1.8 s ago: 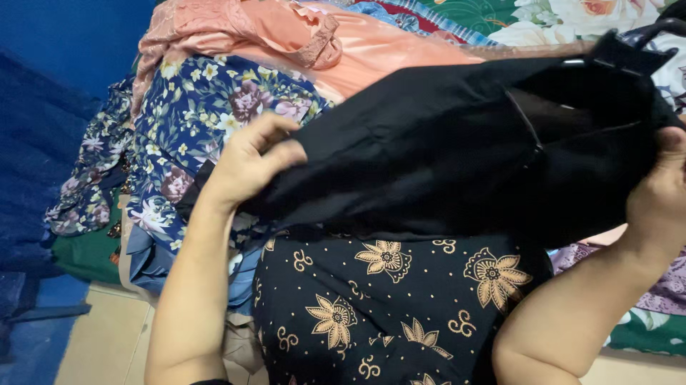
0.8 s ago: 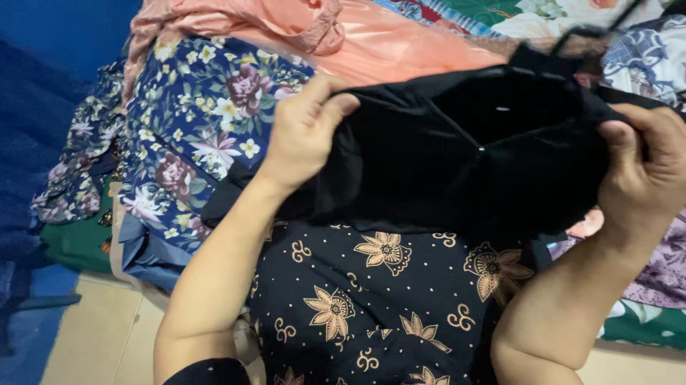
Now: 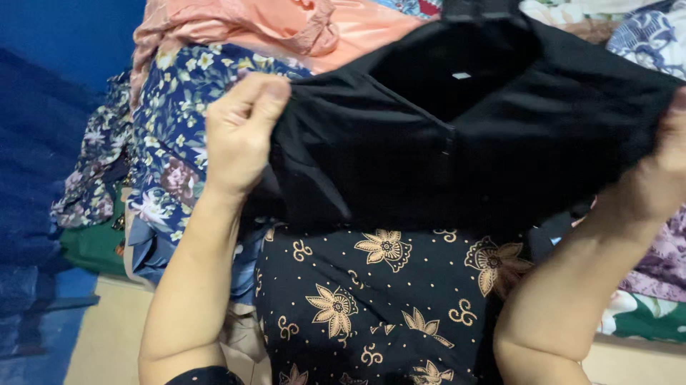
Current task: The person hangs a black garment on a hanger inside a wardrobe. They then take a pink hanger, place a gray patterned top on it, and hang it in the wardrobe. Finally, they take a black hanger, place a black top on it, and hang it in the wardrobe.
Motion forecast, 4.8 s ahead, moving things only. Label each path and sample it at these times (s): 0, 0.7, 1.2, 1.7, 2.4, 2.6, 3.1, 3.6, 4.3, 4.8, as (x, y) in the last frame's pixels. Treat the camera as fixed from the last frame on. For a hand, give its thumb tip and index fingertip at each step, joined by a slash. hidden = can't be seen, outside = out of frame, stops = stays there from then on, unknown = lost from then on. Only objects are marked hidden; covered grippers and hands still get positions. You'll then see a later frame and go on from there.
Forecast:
black zip-neck top: (439, 155) (473, 151) (433, 127) (328, 94) (373, 137) (377, 126) (359, 121) (361, 130) (371, 140) (376, 143)
black plastic hanger: (479, 13) (536, 17) hidden hidden (257, 47) (257, 48) (250, 85) (250, 88) (251, 86) (252, 82)
left hand: (282, 88)/(289, 95) (349, 110)/(348, 84) (280, 61)/(280, 51) outside (247, 110)/(236, 109) (251, 113)/(244, 116) (255, 114)/(250, 122) stops
right hand: (676, 106)/(652, 87) outside/(672, 84) (601, 91)/(622, 66) (456, 133)/(484, 93) (467, 137)/(488, 104) (383, 205)/(385, 168) (353, 182)/(357, 151) (344, 191)/(348, 151) (425, 166)/(427, 159) (447, 154)/(449, 154)

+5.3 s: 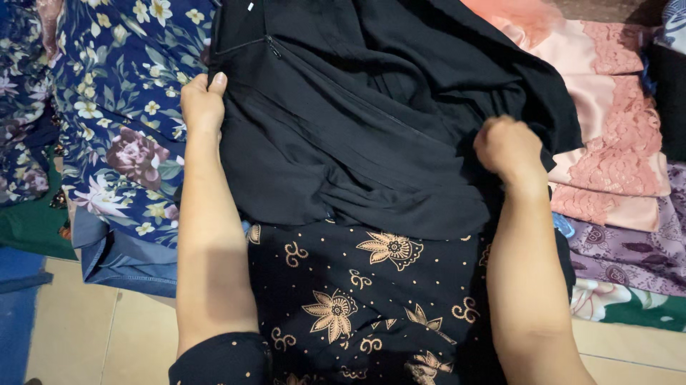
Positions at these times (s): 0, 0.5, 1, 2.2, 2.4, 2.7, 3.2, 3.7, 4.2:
black zip-neck top: (375, 118) (381, 111) (399, 146) (420, 137) (442, 118) (471, 117) (405, 149) (399, 163) (400, 156)
black plastic hanger: (217, 24) (215, 3) (374, 22) (583, 22) (658, 2) (590, 30) (501, 67) (455, 102) (423, 76)
left hand: (223, 74)/(219, 90) (222, 74)/(217, 82) (264, 80)/(265, 67) (293, 97)/(285, 95) (296, 110)/(291, 95) (308, 120)/(296, 109) (322, 113)/(294, 84) (350, 120)/(341, 115) (354, 126)/(350, 121)
right hand: (481, 130)/(486, 130) (378, 173)/(386, 122) (450, 113)/(512, 50) (588, 75)/(593, 70) (637, 63)/(639, 59) (677, 65)/outside (534, 98)/(540, 91) (486, 115)/(499, 107) (470, 112)/(490, 81)

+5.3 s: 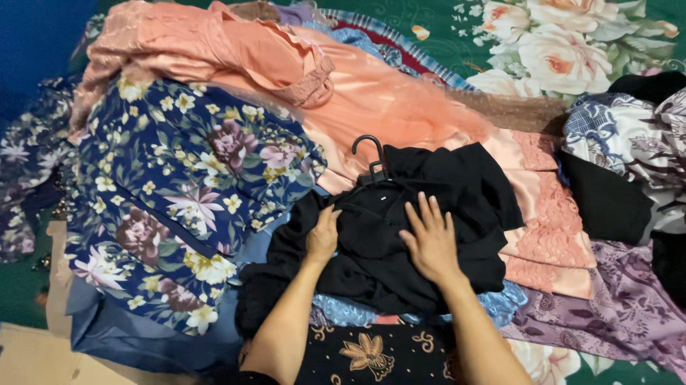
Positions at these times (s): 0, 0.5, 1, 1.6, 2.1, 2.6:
black zip-neck top: (391, 235) (391, 236) (454, 226) (464, 308) (464, 345) (414, 258)
black plastic hanger: (375, 180) (375, 173) (592, 131) (542, 214) (507, 250) (421, 176)
left hand: (336, 214)/(334, 207) (340, 208)/(337, 199) (346, 202)/(340, 181) (388, 259)/(383, 235) (380, 261)/(379, 260) (363, 197)/(361, 191)
right hand: (403, 231)/(410, 203) (422, 182)/(430, 176) (641, 210)/(648, 214) (620, 243)/(631, 244) (585, 285)/(614, 270) (467, 206)/(474, 200)

